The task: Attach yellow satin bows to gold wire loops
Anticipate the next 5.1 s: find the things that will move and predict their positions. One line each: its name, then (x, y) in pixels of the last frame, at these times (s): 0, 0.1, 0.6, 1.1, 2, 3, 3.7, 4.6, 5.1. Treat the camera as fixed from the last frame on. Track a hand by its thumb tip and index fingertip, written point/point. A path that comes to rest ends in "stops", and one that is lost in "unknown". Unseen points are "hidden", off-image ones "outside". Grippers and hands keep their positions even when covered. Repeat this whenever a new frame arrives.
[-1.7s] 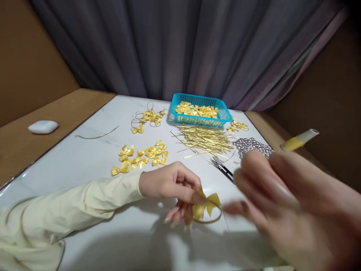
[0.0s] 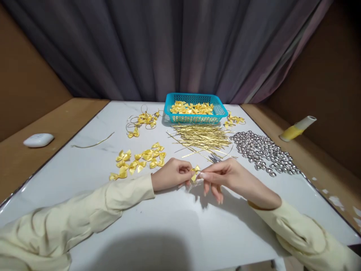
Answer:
yellow satin bow with gold wire loop: (195, 174) (195, 173) (196, 165) (198, 164) (197, 161) (198, 162) (198, 159) stops
left hand: (196, 176)/(191, 181) (197, 175)/(192, 181) (196, 163)/(194, 175) (198, 164)/(198, 175) (196, 160)/(194, 173) (196, 160)/(195, 173) (198, 160)/(191, 170) (199, 160)/(189, 165) (197, 160)/(190, 163)
right hand: (205, 176)/(204, 189) (199, 175)/(199, 186) (206, 174)/(208, 183) (209, 175)/(209, 184) (207, 171)/(207, 180) (207, 173)/(209, 183) (202, 173)/(200, 182) (205, 172)/(203, 182) (202, 170)/(201, 179)

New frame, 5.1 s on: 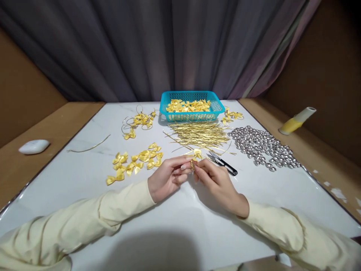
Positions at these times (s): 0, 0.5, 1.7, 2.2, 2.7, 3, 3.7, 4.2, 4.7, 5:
yellow satin bow with gold wire loop: (196, 157) (197, 160) (196, 159) (198, 164) (197, 163) (197, 163) (196, 161) (196, 164) (194, 166) (195, 169)
left hand: (192, 160)/(185, 163) (192, 164)/(189, 164) (196, 165)/(195, 176) (198, 170)/(196, 179) (197, 167)/(195, 179) (196, 166)/(191, 178) (196, 164)/(191, 176) (194, 168)/(193, 177) (195, 165)/(188, 175) (196, 165)/(186, 174)
right hand: (198, 169)/(198, 179) (198, 170)/(197, 175) (199, 171)/(197, 172) (201, 172)/(198, 176) (201, 174)/(196, 176) (201, 174)/(196, 175) (200, 172)/(197, 169) (200, 174)/(203, 171) (199, 179)/(196, 176) (203, 180)/(196, 181)

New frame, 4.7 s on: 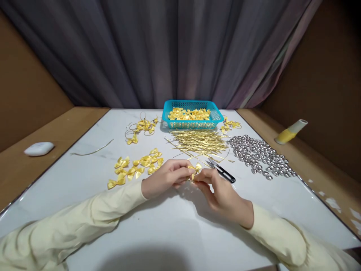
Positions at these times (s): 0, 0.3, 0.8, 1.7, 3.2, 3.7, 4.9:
yellow satin bow with gold wire loop: (195, 172) (196, 174) (196, 174) (195, 180) (197, 181) (197, 183) (201, 196)
left hand: (196, 171)/(190, 179) (197, 171)/(187, 179) (197, 172)/(190, 181) (199, 179)/(195, 188) (200, 178)/(189, 183) (200, 181)/(199, 187) (203, 197)/(195, 203)
right hand: (200, 184)/(197, 181) (203, 186)/(197, 186) (204, 182)/(200, 182) (197, 173)/(205, 185) (200, 167)/(213, 184) (197, 171)/(207, 187) (215, 150)/(218, 167)

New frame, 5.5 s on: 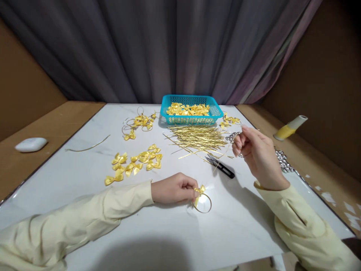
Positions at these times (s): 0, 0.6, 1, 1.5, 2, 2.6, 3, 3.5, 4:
yellow satin bow with gold wire loop: (200, 194) (200, 194) (202, 189) (198, 171) (196, 167) (197, 166) (199, 164) (201, 162) (200, 161)
left hand: (202, 196)/(193, 201) (203, 195)/(193, 201) (204, 190)/(197, 198) (198, 175)/(193, 186) (195, 172)/(193, 183) (196, 173)/(196, 179) (198, 169)/(195, 170) (199, 166)/(194, 164) (199, 164)/(189, 160)
right hand: (243, 128)/(246, 144) (251, 126)/(236, 132) (258, 129)/(245, 138) (211, 177)/(209, 178) (201, 179)/(203, 188) (201, 177)/(205, 190) (200, 174)/(205, 189) (201, 171)/(202, 186) (200, 172)/(199, 179)

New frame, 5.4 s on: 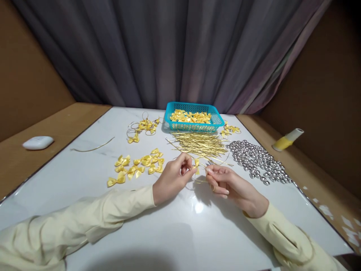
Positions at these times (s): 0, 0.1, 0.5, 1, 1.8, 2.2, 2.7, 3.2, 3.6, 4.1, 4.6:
yellow satin bow with gold wire loop: (196, 168) (196, 168) (197, 167) (199, 171) (203, 167) (199, 171) (200, 170) (201, 171) stops
left hand: (195, 169)/(191, 169) (195, 169)/(191, 169) (194, 170)/(190, 169) (198, 173)/(193, 172) (202, 171)/(197, 163) (203, 175)/(199, 171) (202, 175)/(202, 179) (202, 176)/(204, 180) (201, 171)/(203, 177) (202, 175)/(204, 181) (201, 176)/(204, 182)
right hand: (209, 174)/(211, 176) (211, 172)/(213, 174) (212, 166)/(218, 177) (198, 183)/(205, 190) (202, 177)/(203, 189) (201, 180)/(203, 191) (202, 182)/(204, 192) (202, 179)/(204, 191) (204, 177)/(208, 189) (202, 183)/(207, 195) (202, 183)/(206, 194)

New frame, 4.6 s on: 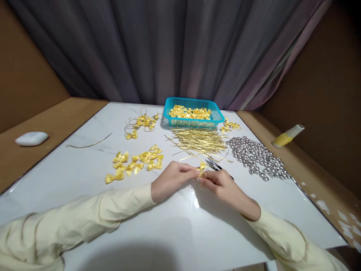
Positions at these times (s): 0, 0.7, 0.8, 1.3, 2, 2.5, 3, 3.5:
yellow satin bow with gold wire loop: (201, 169) (198, 172) (199, 174) (201, 175) (196, 170) (200, 178) (198, 172) (197, 170)
left hand: (200, 173)/(204, 179) (197, 175)/(198, 180) (197, 177)/(197, 183) (197, 178)/(201, 182) (198, 172)/(197, 176) (197, 182)/(200, 189) (197, 173)/(199, 178) (198, 172)/(198, 177)
right hand: (201, 180)/(205, 191) (205, 175)/(206, 182) (204, 173)/(205, 182) (206, 166)/(210, 173) (204, 185)/(207, 193) (204, 173)/(205, 177) (210, 174)/(211, 180) (203, 185)/(208, 195)

